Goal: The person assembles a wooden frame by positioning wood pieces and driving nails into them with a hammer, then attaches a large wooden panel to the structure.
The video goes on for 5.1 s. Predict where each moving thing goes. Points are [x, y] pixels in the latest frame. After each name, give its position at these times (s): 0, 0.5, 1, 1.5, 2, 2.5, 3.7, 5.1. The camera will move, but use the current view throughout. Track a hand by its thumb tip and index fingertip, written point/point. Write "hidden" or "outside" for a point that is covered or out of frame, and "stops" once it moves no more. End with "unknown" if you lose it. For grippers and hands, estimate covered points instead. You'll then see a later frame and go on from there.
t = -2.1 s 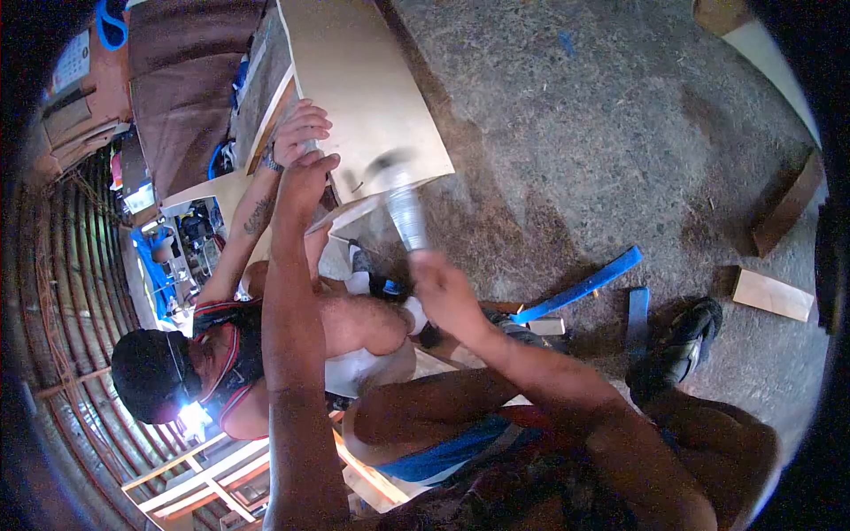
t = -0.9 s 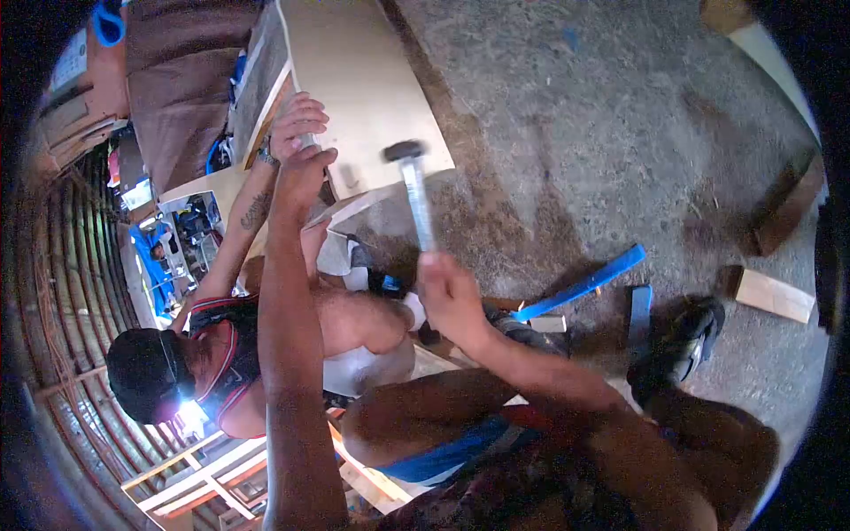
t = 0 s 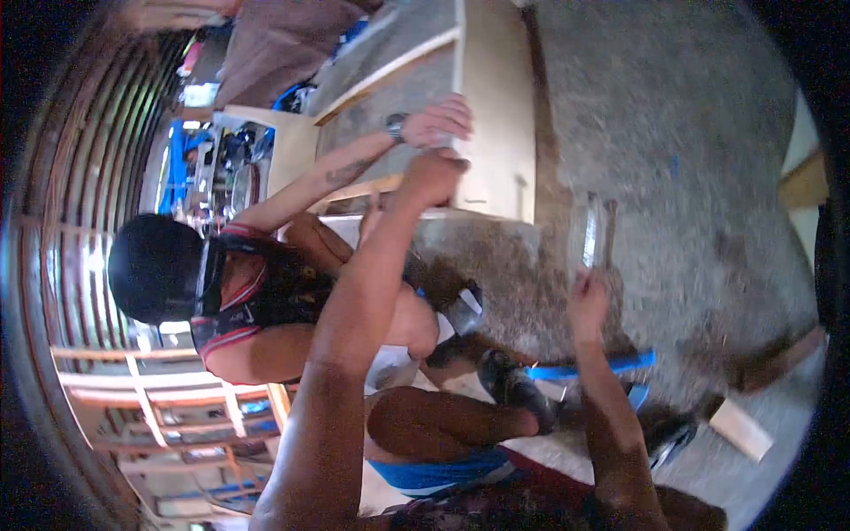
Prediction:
blue-handled claw hammer: hidden [320, 183] [320, 183] [320, 183] [320, 183] [318, 184] [175, 368] [516, 331]
left hand: [460, 174]/[461, 172] [453, 281]/[450, 276] [286, 517]/[295, 516] [215, 411]/[220, 408] [231, 360]/[237, 361] [264, 271]/[265, 273] [178, 375]/[186, 372] [447, 184]/[436, 185]
right hand: [580, 272]/[581, 272] [687, 299]/[689, 294] [279, 476]/[292, 468] [243, 412]/[253, 412] [213, 253]/[221, 257] [312, 178]/[313, 174] [136, 377]/[138, 376] [496, 397]/[465, 391]

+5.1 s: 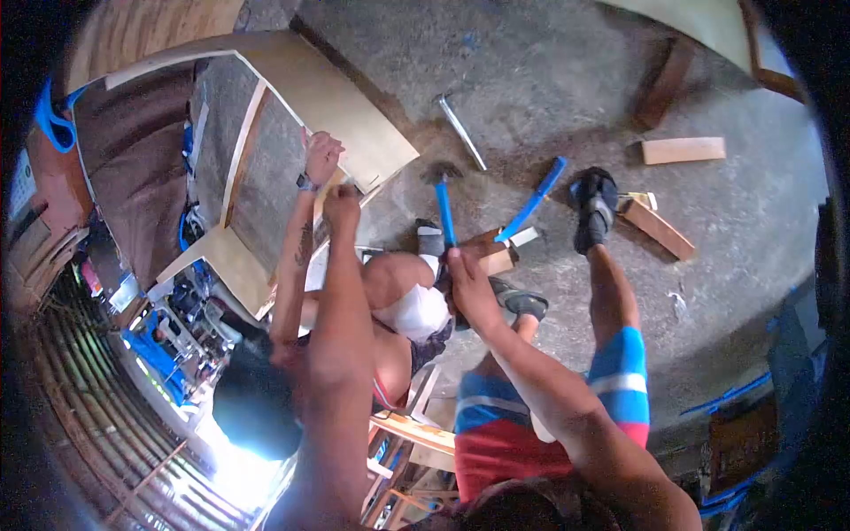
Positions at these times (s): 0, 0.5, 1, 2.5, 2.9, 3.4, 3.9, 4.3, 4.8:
blue-handled claw hammer: [446, 219] [406, 217] [419, 200] [395, 214] [430, 205] [406, 211] [422, 203] [503, 227] [644, 214]
left hand: [349, 184]/[344, 190] [349, 173]/[345, 181] [356, 168]/[344, 175] [347, 175]/[343, 179] [346, 177]/[338, 182] [346, 175]/[336, 177] [350, 170]/[342, 182] [368, 185]/[358, 185] [541, 384]/[542, 378]
right hand: [456, 252]/[445, 264] [421, 233]/[412, 252] [424, 221]/[411, 235] [403, 234]/[405, 250] [429, 229]/[420, 250] [411, 235]/[406, 251] [429, 224]/[420, 246] [499, 242]/[502, 268] [644, 267]/[640, 258]

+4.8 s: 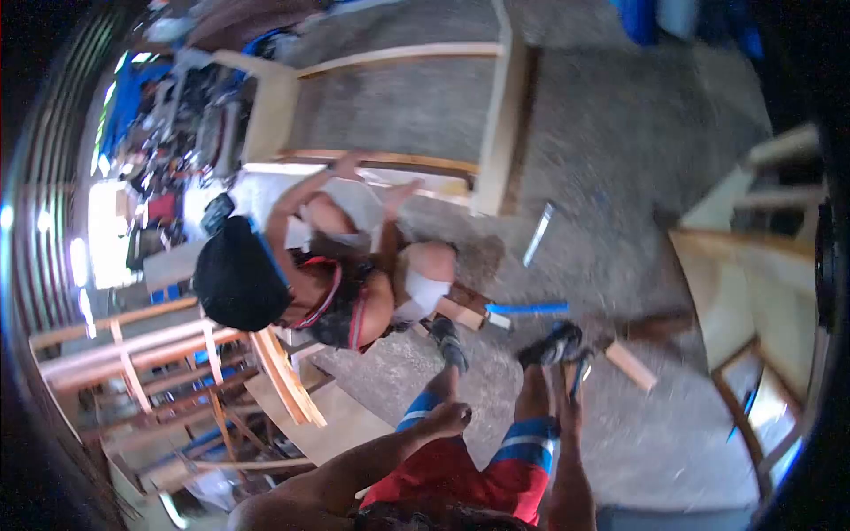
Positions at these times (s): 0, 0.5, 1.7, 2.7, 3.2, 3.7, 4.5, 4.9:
blue-handled claw hammer: [579, 376] [592, 462] [536, 517] [558, 365] [531, 265] [498, 253] [505, 264] [490, 242]
left hand: [470, 415]/[469, 413] [432, 446]/[433, 440] [377, 441]/[382, 437] [445, 357]/[440, 357] [486, 180]/[487, 168] [472, 157]/[463, 153] [468, 155]/[458, 152] [469, 158]/[464, 156]
right hand: [559, 401]/[559, 395] [584, 474]/[586, 492] outside [553, 385]/[534, 399] [523, 283]/[507, 285] [493, 271]/[474, 275] [494, 272]/[475, 276] [484, 261]/[468, 268]

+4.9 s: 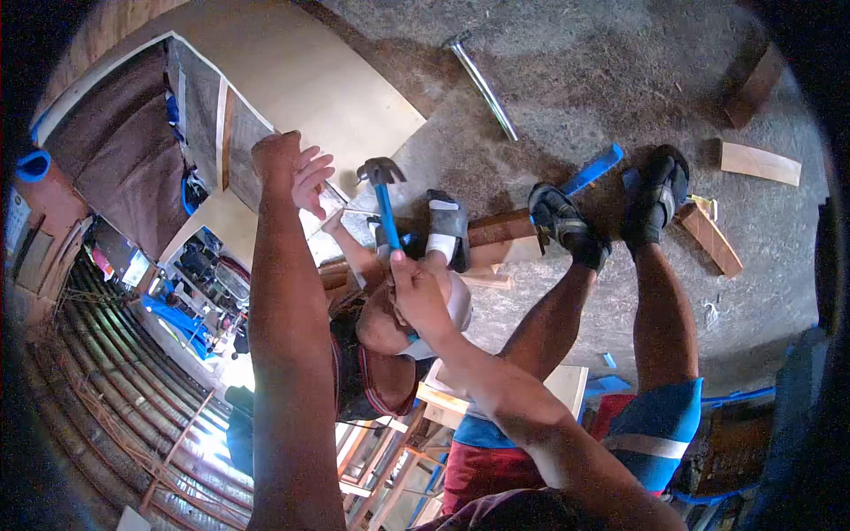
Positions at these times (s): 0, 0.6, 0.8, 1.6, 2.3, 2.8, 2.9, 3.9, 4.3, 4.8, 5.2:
blue-handled claw hammer: [388, 219] [392, 222] [392, 229] [445, 213] [375, 234] [572, 294] [554, 388] [53, 283] [131, 304] [143, 305] [203, 301]
left hand: [292, 143]/[288, 147] [293, 147]/[289, 146] [296, 150]/[291, 151] [291, 142]/[287, 147] [298, 151]/[298, 155] [423, 232]/[420, 221] [429, 333]/[455, 317] [50, 301]/[49, 283] [139, 303]/[138, 296] [211, 328]/[214, 324] [230, 311]/[233, 308]
right hand: [400, 256]/[395, 281] [402, 257]/[394, 287] [395, 272]/[406, 270] [428, 249]/[411, 277] [407, 256]/[392, 285] [568, 348]/[580, 360] [536, 509]/[586, 487] [47, 302]/[43, 288] [124, 311]/[118, 305] [139, 310]/[136, 306] [197, 304]/[197, 298]

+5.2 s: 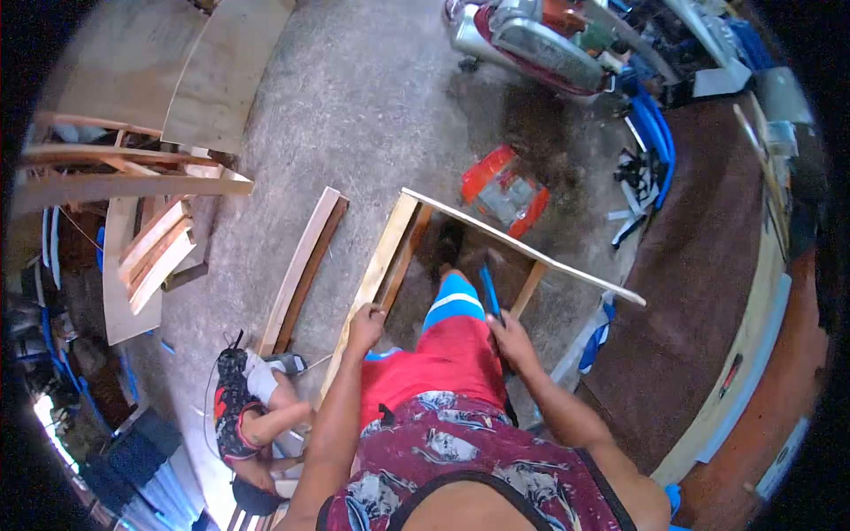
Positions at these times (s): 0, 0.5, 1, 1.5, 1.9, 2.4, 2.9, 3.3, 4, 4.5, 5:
blue-handled claw hammer: [490, 292] [465, 202] [425, 171] [439, 145] [421, 177] [430, 167] [439, 172] [436, 171] [438, 172] [430, 163] [438, 154]
left hand: [380, 312]/[379, 310] [413, 220]/[395, 215] [408, 214]/[391, 203] [407, 212]/[393, 203] [409, 213]/[393, 205] [408, 194]/[398, 187] [423, 176]/[427, 177] [423, 189]/[428, 186] [415, 186]/[414, 191] stops
right hand: [489, 321]/[490, 322] [468, 217]/[468, 230] [432, 175]/[429, 191] [440, 152]/[436, 170] [434, 172]/[434, 190] [426, 179]/[432, 188] [431, 187]/[434, 193] [432, 186]/[436, 192] [440, 178]/[436, 193] [439, 164]/[435, 181] [443, 158]/[438, 172]

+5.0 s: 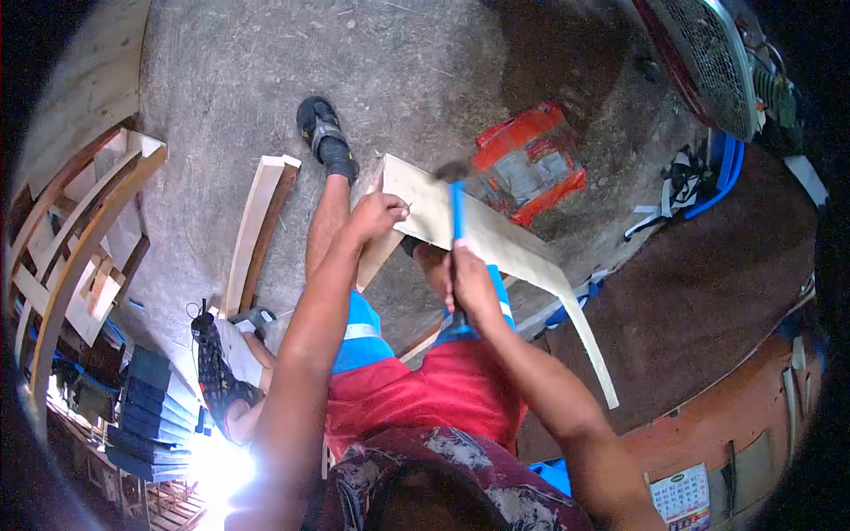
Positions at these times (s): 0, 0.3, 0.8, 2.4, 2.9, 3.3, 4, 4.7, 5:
blue-handled claw hammer: [458, 216] [475, 224] [445, 200] [432, 223] [491, 168] [516, 171] [432, 247] [441, 218] [457, 207]
left hand: [403, 213]/[401, 211] [390, 190]/[386, 194] [384, 189]/[367, 191] [382, 187]/[370, 191] [381, 192]/[368, 196] [383, 193]/[366, 196] [401, 187]/[404, 182] [402, 209]/[399, 206] [401, 209]/[398, 206]
right hand: [467, 238]/[451, 265] [478, 255]/[458, 276] [460, 224]/[443, 252] [439, 240]/[429, 275] [478, 210]/[452, 246] [491, 213]/[459, 247] [430, 275]/[423, 302] [443, 245]/[420, 274] [452, 237]/[430, 265]

